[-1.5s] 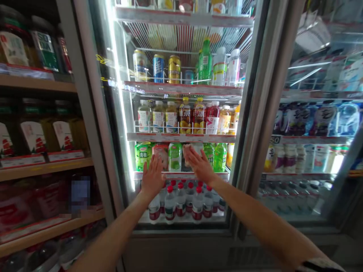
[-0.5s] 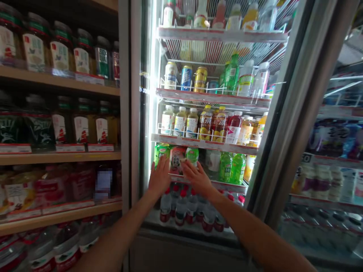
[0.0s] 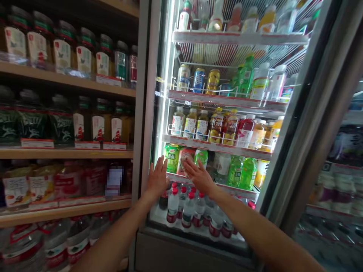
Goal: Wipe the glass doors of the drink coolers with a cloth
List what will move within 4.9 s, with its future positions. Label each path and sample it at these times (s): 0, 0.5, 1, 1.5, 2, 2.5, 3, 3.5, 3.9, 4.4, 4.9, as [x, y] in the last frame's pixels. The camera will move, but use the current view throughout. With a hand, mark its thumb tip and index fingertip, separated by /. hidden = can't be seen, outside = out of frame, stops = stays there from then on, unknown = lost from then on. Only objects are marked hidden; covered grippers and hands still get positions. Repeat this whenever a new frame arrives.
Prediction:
small beige cleaning cloth: [187, 162] [175, 152] [158, 145] [199, 147] [238, 172] [255, 177] [268, 179] [267, 168] [268, 156] [264, 144] [251, 149]
left hand: [165, 176]/[167, 160] [152, 172]/[154, 156] [145, 169]/[145, 153] [159, 165]/[159, 150] [202, 188]/[206, 173] [212, 194]/[216, 180] [212, 192]/[215, 178] [205, 180]/[209, 165] [202, 174]/[206, 158] [201, 171]/[205, 155] [200, 166]/[204, 151]
right hand: [189, 173]/[181, 166] [177, 163]/[169, 156] [159, 158]/[152, 150] [201, 161]/[193, 151] [236, 186]/[230, 174] [252, 187]/[250, 173] [264, 189]/[267, 175] [263, 179]/[264, 165] [262, 166]/[264, 153] [256, 157]/[254, 144] [247, 161]/[247, 146]

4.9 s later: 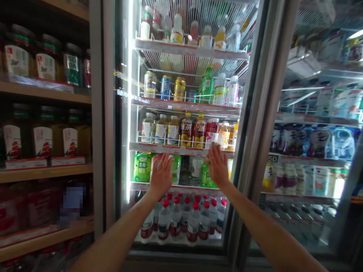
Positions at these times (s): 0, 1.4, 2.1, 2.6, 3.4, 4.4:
small beige cleaning cloth: [214, 151] [188, 129] [189, 133] [175, 132] [149, 119] [160, 120]
left hand: [169, 173]/[172, 157] [193, 143]/[192, 130] [188, 144]/[191, 134] [175, 143]/[176, 131] [162, 128]/[151, 116] [170, 131]/[164, 117]
right hand: [212, 162]/[209, 148] [221, 145]/[226, 132] [221, 148]/[224, 136] stops

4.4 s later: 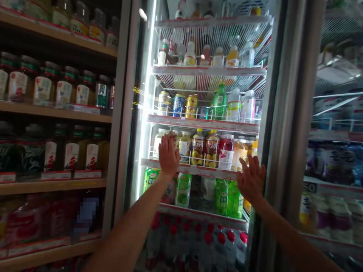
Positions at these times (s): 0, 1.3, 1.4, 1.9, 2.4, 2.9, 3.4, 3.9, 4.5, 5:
small beige cleaning cloth: [171, 139] [189, 157] [166, 150] [165, 148] [161, 144] [146, 152] [142, 157] [158, 155] [196, 154] [219, 161]
left hand: [180, 150]/[175, 137] [186, 169]/[189, 157] [173, 161]/[171, 149] [173, 160]/[170, 147] [170, 156]/[164, 144] [156, 161]/[149, 150] [152, 167]/[145, 156] [168, 167]/[161, 155] [197, 168]/[198, 156] [213, 173]/[219, 162]
right hand: [236, 171]/[241, 158] [222, 169]/[223, 155] [222, 169]/[223, 156] [222, 169]/[223, 156] [223, 169]/[224, 156] [223, 170]/[224, 156] [223, 170]/[224, 156] [223, 170]/[224, 156] [223, 170]/[224, 157] [229, 173]/[233, 159]

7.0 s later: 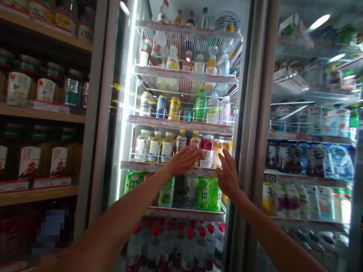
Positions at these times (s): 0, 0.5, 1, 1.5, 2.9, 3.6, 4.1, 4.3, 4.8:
small beige cleaning cloth: [200, 154] [177, 135] [172, 147] [177, 158] [151, 154] [171, 158] [220, 162] [197, 159] [208, 172]
left hand: [193, 164]/[202, 158] [177, 150]/[179, 139] [172, 162]/[174, 150] [173, 168]/[179, 158] [152, 166]/[150, 155] [167, 176]/[159, 157] [162, 180]/[152, 163] [162, 180]/[152, 163] [161, 186]/[153, 170]
right hand: [218, 168]/[220, 154] [202, 162]/[200, 149] stops

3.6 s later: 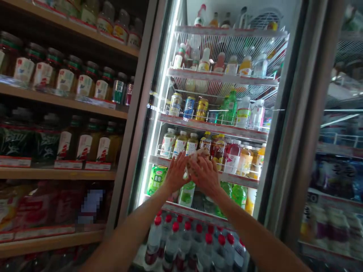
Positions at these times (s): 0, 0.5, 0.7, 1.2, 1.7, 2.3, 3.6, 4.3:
small beige cleaning cloth: [199, 157] [252, 168] [226, 162] [236, 177] [251, 189] [234, 197] [211, 206] [215, 209]
left hand: [193, 175]/[186, 155] [187, 178]/[180, 160] [188, 177]/[180, 160] [185, 183]/[179, 166] [182, 189]/[178, 173] [180, 200]/[177, 181] [161, 218]/[165, 199] [179, 225]/[182, 205]
right hand: [192, 171]/[190, 160] [245, 177]/[246, 165] [215, 176]/[217, 163] [227, 189]/[227, 177] [239, 200]/[239, 187] [229, 211]/[224, 199] [208, 222]/[201, 210] [215, 224]/[208, 210]

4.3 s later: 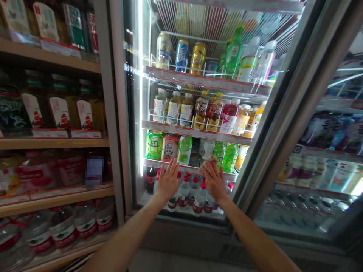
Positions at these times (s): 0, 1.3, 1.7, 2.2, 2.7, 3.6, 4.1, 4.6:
small beige cleaning cloth: [209, 165] [187, 151] [162, 160] [135, 150] [158, 115] [210, 96] [214, 107] [218, 128]
left hand: [177, 178]/[179, 164] [154, 169]/[152, 155] [137, 175]/[138, 159] [118, 177]/[117, 161] [128, 166]/[127, 149] [175, 130]/[174, 114] [182, 130]/[178, 113] unknown
right hand: [208, 175]/[203, 166] [187, 161]/[180, 153] [163, 168]/[155, 164] [135, 161]/[129, 155] [159, 129]/[151, 121] [205, 113]/[200, 102] [211, 124]/[204, 116] [222, 135]/[213, 129]

